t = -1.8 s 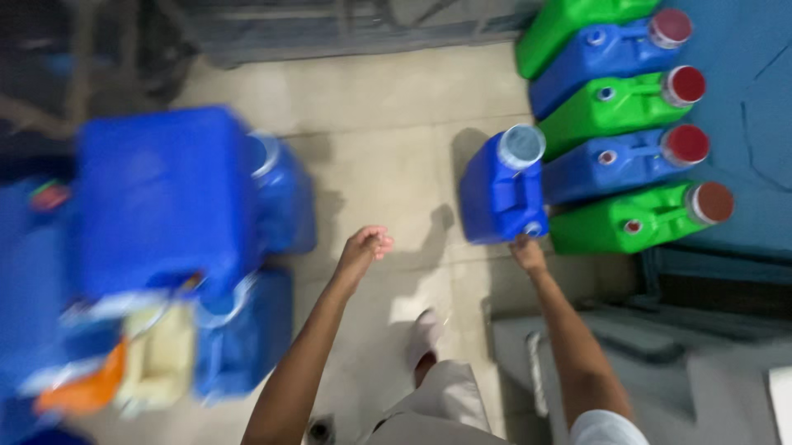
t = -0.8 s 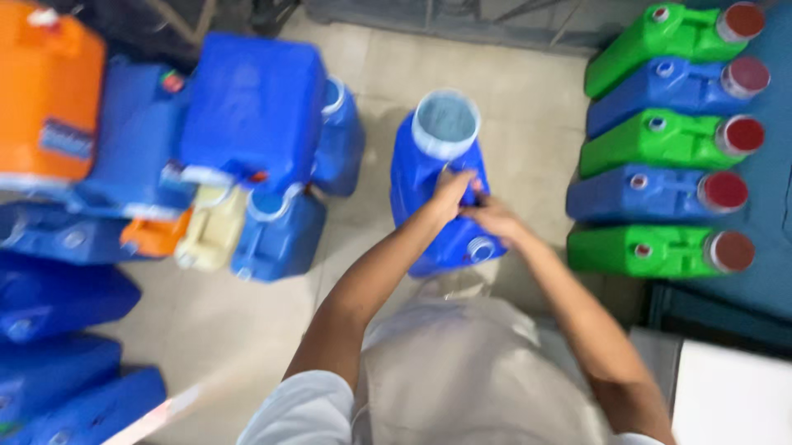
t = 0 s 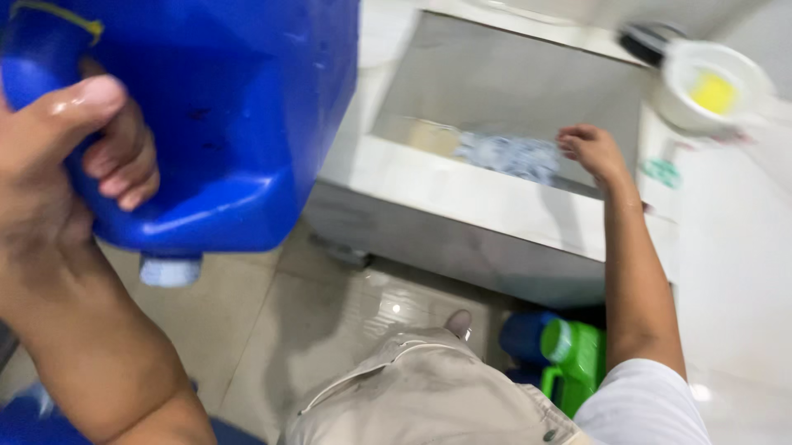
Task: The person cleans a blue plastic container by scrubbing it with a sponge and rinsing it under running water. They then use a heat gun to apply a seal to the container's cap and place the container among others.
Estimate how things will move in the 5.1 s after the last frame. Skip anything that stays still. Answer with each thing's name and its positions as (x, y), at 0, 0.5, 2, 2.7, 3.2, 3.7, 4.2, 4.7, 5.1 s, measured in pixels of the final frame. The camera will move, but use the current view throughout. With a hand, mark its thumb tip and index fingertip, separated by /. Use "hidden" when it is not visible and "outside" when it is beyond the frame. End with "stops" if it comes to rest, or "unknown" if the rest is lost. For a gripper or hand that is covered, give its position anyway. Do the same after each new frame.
blue plastic jerrycan: (210, 117) (527, 119) (538, 167) (527, 166) (512, 145) (506, 120) (497, 114) (506, 118) (510, 115)
teal-handled scissors: (658, 168) (650, 180) (615, 177) (594, 151) (660, 88) (586, 2) (608, 116) (620, 117) (610, 110)
large white plastic cap seal: (349, 191) (616, 101) (616, 180) (611, 188) (596, 163) (562, 20) hidden hidden hidden
small white plastic spout seal: (170, 269) (446, 104) (478, 150) (476, 156) (441, 137) (555, 113) (548, 118) (569, 134) (568, 139)
left hand: (115, 85)/(102, 133) (532, 117)/(522, 102) (545, 177)/(545, 178) (541, 182)/(542, 180) (508, 146)/(503, 142) (532, 61)/(533, 64) (519, 65)/(518, 70) (534, 77)/(534, 82) (538, 84)/(537, 84)
right hand: (567, 137)/(560, 134) (636, 194)/(651, 196) (610, 165)/(603, 193) (600, 168)/(602, 152) (651, 106)/(659, 96) (565, 17)/(558, 32) (613, 117)/(590, 150) (613, 115)/(591, 136) (586, 129)/(591, 124)

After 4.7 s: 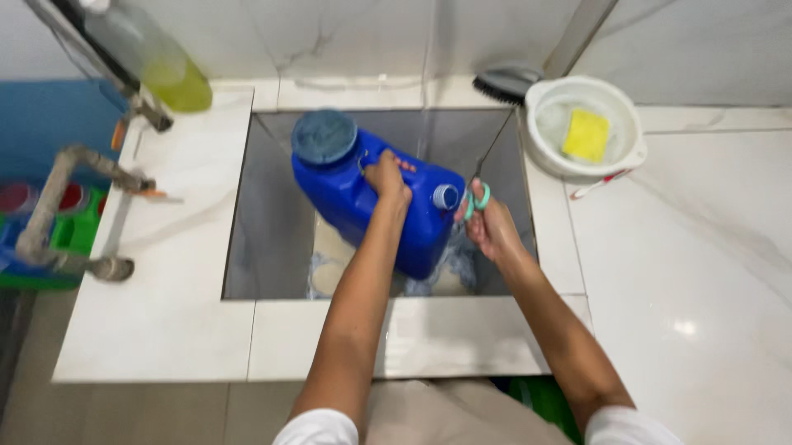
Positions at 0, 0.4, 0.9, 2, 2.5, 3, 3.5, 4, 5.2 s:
teal-handled scissors: (476, 194) (466, 184) (446, 201) (470, 234) (462, 229) (446, 212) (439, 218) (435, 219) (468, 207)
small white plastic spout seal: (445, 197) (445, 204) (438, 213) (436, 205) (446, 210) (446, 221) hidden hidden (435, 221)
left hand: (391, 145)/(392, 151) (397, 154)/(395, 155) (396, 160)/(397, 163) (392, 154)/(393, 158) (402, 158)/(402, 162) (409, 159)/(410, 164) (414, 162)/(414, 163) (419, 164)/(418, 164) (395, 163)/(396, 169)
right hand: (476, 178)/(464, 202) (457, 195)/(461, 186) (450, 209)/(454, 194) (482, 219)/(469, 259) (472, 219)/(456, 257) (459, 224)/(461, 205) (453, 226)/(453, 212) stops

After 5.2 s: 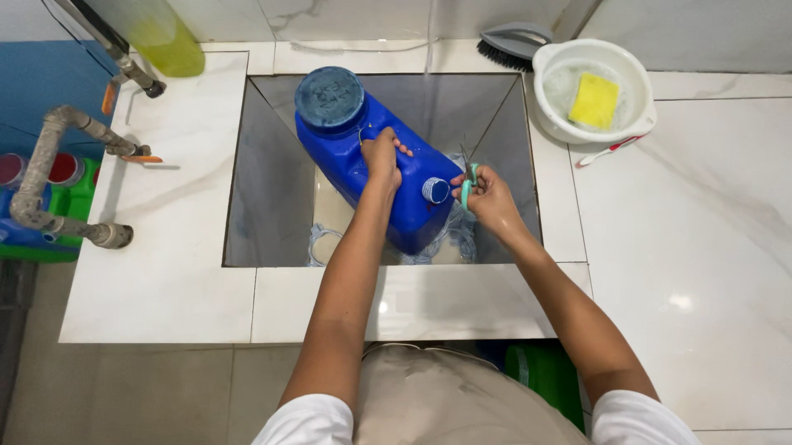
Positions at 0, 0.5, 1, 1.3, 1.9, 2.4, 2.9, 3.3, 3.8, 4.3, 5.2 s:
blue plastic jerrycan: (375, 163) (374, 165) (378, 162) (378, 161) (382, 162) (373, 169) (369, 172) (371, 173) (362, 173) (380, 164) (391, 154)
teal-handled scissors: (469, 174) (447, 177) (426, 175) (428, 174) (405, 123) (421, 168) (429, 163) (438, 162) (452, 149) (440, 80) (564, 179)
small white plastic spout seal: (436, 190) (435, 194) (435, 203) (437, 201) (451, 196) hidden hidden hidden hidden (433, 75) hidden
left hand: (394, 130)/(396, 137) (397, 134)/(398, 139) (400, 138)/(402, 142) (401, 134)/(403, 137) (405, 125)/(405, 126) (394, 120)/(395, 123) (388, 120)/(388, 123) (386, 118)/(389, 120) (367, 119)/(374, 124) (405, 114)/(404, 118) (417, 88)/(413, 93)
right hand: (456, 192)/(459, 180) (449, 191)/(457, 180) (441, 183)/(438, 166) (445, 185)/(437, 171) (420, 142)/(416, 128) (442, 177)/(444, 164) (450, 175)/(447, 155) (453, 173)/(456, 163) (464, 162)/(466, 152) (463, 103)/(464, 88) (471, 94)/(483, 115)

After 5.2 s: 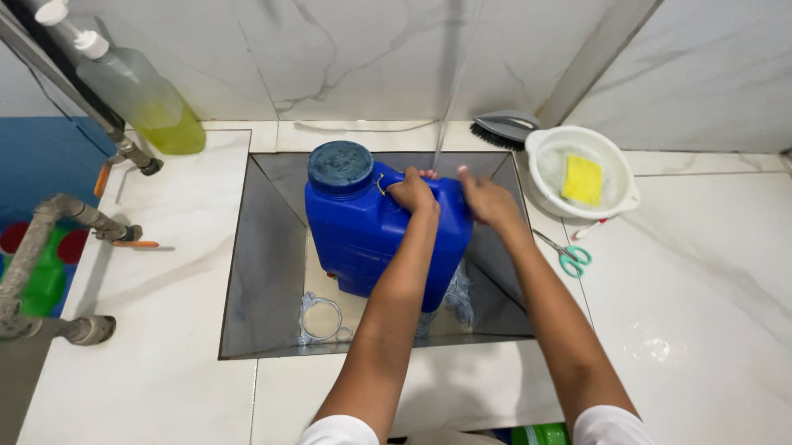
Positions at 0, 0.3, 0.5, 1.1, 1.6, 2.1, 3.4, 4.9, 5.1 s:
blue plastic jerrycan: (386, 225) (370, 228) (359, 233) (361, 235) (366, 230) (363, 235) (367, 231) stops
left hand: (412, 164)/(407, 169) (380, 163)/(386, 169) (364, 166)/(369, 170) (363, 168)/(364, 171) (365, 166)/(366, 171) (368, 171)/(371, 173) (372, 163)/(374, 166) (380, 167)/(382, 171) (379, 165)/(381, 170)
right hand: (463, 171)/(473, 188) (429, 195)/(438, 189) (422, 183)/(418, 164) (411, 182)/(441, 195) (434, 216)/(420, 215) (408, 173)/(431, 162) (430, 187)/(431, 179) (440, 170)/(448, 163) (429, 186)/(445, 197)

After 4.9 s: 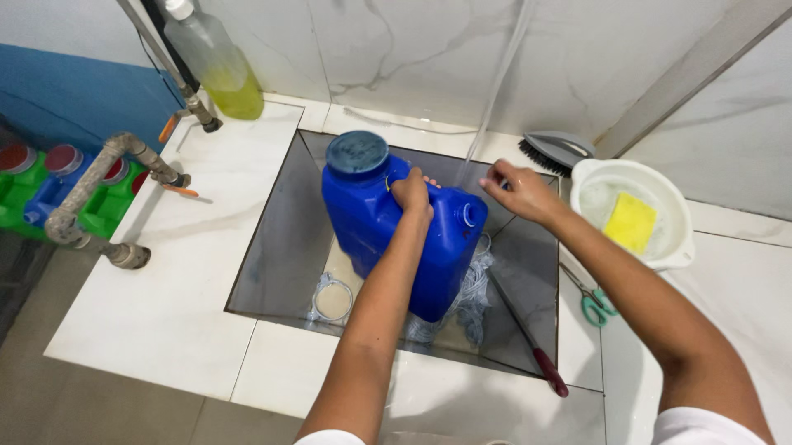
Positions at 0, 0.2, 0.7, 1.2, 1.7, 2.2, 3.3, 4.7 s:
blue plastic jerrycan: (402, 226) (398, 230) (400, 228) (394, 227) (382, 233) (387, 235) (385, 236) (451, 250)
yellow sponge: (630, 221) (630, 221) (630, 221) (630, 221) (630, 221) (630, 221) (630, 221) (481, 213)
left hand: (421, 168)/(423, 172) (420, 166)/(421, 171) (423, 168)/(424, 173) (409, 164)/(412, 170) (392, 167)/(397, 171) (399, 175)/(403, 178) (398, 177)/(400, 180) (479, 249)/(461, 240)
right hand: (477, 182)/(489, 177) (465, 197)/(479, 211) (469, 222)/(470, 202) (496, 194)/(509, 153) (449, 200)/(447, 180) (470, 213)/(460, 191) (476, 205)/(483, 206) (472, 206)/(484, 197)

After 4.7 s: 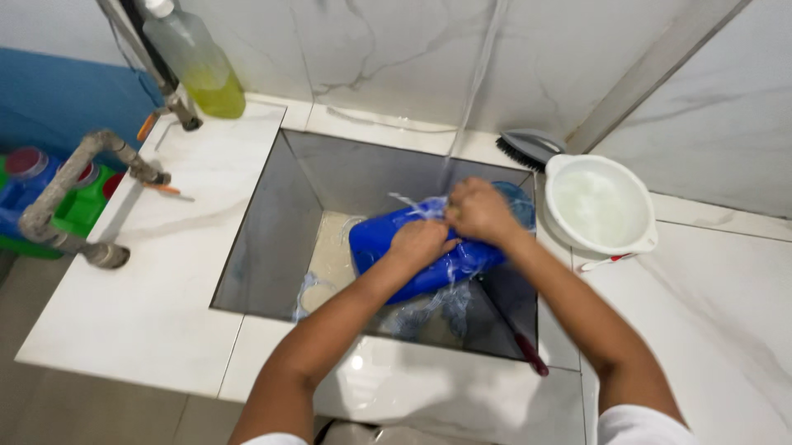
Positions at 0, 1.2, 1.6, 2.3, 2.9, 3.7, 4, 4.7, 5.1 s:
blue plastic jerrycan: (433, 245) (358, 222) (358, 237) (363, 232) (367, 243) (373, 250) (370, 249) (368, 243) (387, 239)
yellow sponge: (460, 208) (331, 256) (385, 190) (417, 256) (412, 224) (404, 167) (421, 189) (404, 225) (394, 220)
left hand: (460, 242)/(442, 235) (328, 203)/(313, 212) (332, 215)/(320, 226) (329, 205)/(325, 224) (350, 207)/(343, 207) (373, 222)/(361, 182) (369, 233)/(370, 195) (348, 194)/(329, 173) (391, 192)/(381, 172)
right hand: (452, 202)/(463, 193) (341, 264)/(337, 257) (391, 212)/(395, 196) (410, 246)/(420, 245) (443, 236)/(432, 239) (400, 167)/(404, 167) (421, 191)/(415, 190) (400, 234)/(413, 221) (405, 233)/(396, 221)

